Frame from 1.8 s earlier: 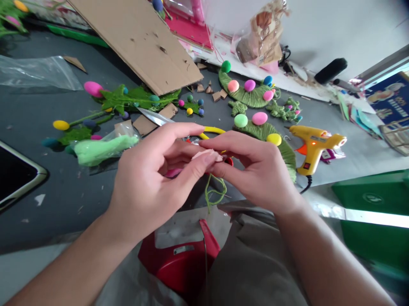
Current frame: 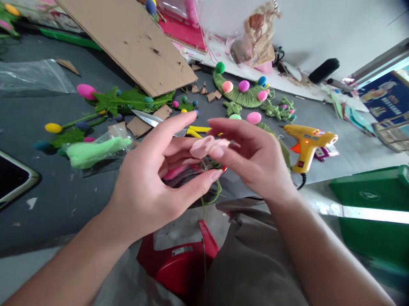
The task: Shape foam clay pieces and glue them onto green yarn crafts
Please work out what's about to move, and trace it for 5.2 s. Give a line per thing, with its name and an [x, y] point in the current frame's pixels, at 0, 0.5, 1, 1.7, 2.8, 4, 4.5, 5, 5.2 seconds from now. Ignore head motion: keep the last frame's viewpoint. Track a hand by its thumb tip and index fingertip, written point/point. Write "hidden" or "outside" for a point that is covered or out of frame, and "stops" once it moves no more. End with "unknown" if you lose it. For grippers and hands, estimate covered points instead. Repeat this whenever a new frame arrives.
pale pink foam clay lump: [206, 148] [211, 145] [205, 151] [206, 151] [206, 149] [207, 150] [203, 153] [206, 151] [200, 155]
left hand: [218, 179]/[205, 116] [211, 169]/[204, 128] [205, 163]/[204, 134] [207, 165]/[203, 139] [224, 189]/[213, 130] [206, 165]/[203, 138] [211, 173]/[208, 130] [222, 188]/[204, 127] [209, 171]/[205, 135]
right hand: [208, 150]/[209, 125] [223, 129]/[224, 128] [208, 149]/[211, 145] [208, 147]/[213, 145] [210, 152]/[208, 129] [211, 138]/[212, 141] [196, 161]/[193, 151] [203, 152]/[207, 123] [193, 160]/[193, 159]

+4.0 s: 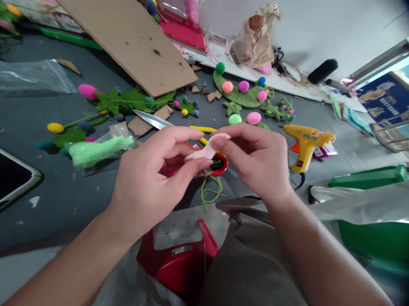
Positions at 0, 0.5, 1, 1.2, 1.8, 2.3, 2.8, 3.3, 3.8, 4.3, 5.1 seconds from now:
pale pink foam clay lump: [208, 149] [204, 152] [207, 150] [201, 155] [201, 153] [206, 151] [215, 140] [205, 155] [223, 144] [204, 157] [209, 149]
left hand: [207, 164]/[205, 137] [212, 172]/[209, 129] [223, 187]/[206, 126] [210, 169]/[206, 135] [211, 169]/[204, 132] [221, 180]/[208, 130] [217, 175]/[203, 129] [218, 181]/[211, 137] [212, 173]/[207, 135] [210, 174]/[207, 140] [209, 167]/[207, 141]
right hand: [212, 137]/[213, 140] [198, 160]/[195, 150] [205, 151]/[208, 122] [195, 159]/[194, 158] [193, 161]/[195, 153] [198, 161]/[197, 140] [219, 136]/[220, 124] [200, 163]/[203, 153] [239, 124]/[236, 129] [198, 162]/[203, 159] [214, 138]/[217, 141]

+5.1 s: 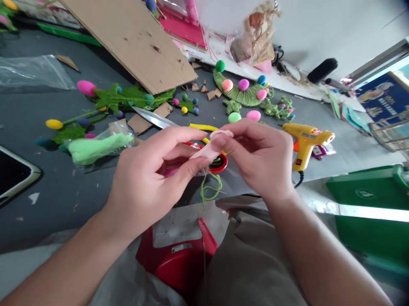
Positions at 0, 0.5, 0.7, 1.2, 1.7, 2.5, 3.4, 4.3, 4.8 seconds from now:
pale pink foam clay lump: [210, 147] [206, 153] [217, 145] [206, 152] [207, 151] [209, 150] [207, 146] [231, 152] [197, 194]
left hand: [209, 164]/[208, 138] [212, 169]/[208, 134] [210, 165]/[207, 139] [211, 168]/[209, 136] [216, 177]/[212, 123] [208, 165]/[207, 130] [224, 187]/[209, 122] [139, 92]/[207, 125] [202, 175]/[216, 172]
right hand: [214, 136]/[218, 138] [201, 155]/[200, 156] [224, 132]/[227, 134] [201, 151]/[204, 152] [197, 162]/[196, 150] [211, 142]/[212, 146] [199, 156]/[203, 122] [215, 160]/[228, 157] [173, 218]/[187, 148]

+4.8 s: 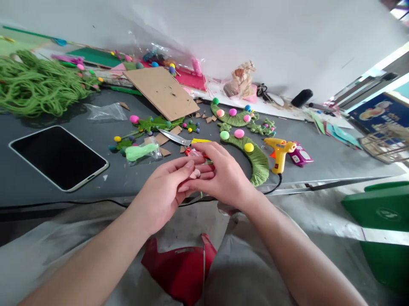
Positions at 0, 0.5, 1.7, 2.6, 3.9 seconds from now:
pale pink foam clay lump: [194, 173] hidden hidden [186, 177] [187, 163]
right hand: [181, 186]/[190, 149] [165, 176]/[170, 146] [186, 175]/[179, 171] [186, 180]/[175, 166] [199, 160]/[197, 156]

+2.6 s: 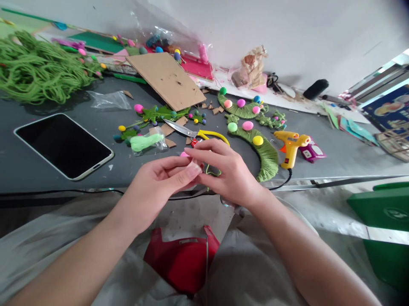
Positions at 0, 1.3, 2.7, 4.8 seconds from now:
pale pink foam clay lump: [194, 168] [195, 153] [189, 154] hidden
left hand: [201, 168]/[200, 162] [189, 157]/[192, 155] [183, 146]/[199, 154] [142, 121]/[177, 113]
right hand: [193, 171]/[182, 156] [208, 151]/[204, 147] [198, 151]/[196, 139] [134, 146]/[124, 111]

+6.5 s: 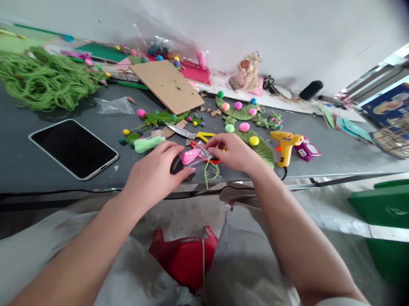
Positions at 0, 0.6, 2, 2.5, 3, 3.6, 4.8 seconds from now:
bag of bright pink clay: [192, 156] [195, 155] [197, 151] [192, 151] [192, 151] [193, 153] [183, 158]
left hand: [192, 167]/[185, 152] [193, 160]/[190, 154] [189, 158]/[189, 153] [186, 157]/[184, 150] [187, 156]/[184, 150] [187, 157]/[186, 151] [181, 159]/[183, 155]
right hand: [211, 151]/[205, 151] [209, 157]/[213, 151] [214, 139]/[217, 143] [213, 140]/[208, 136] [205, 142]/[216, 154] [205, 151]/[202, 149] [229, 119]/[233, 135]

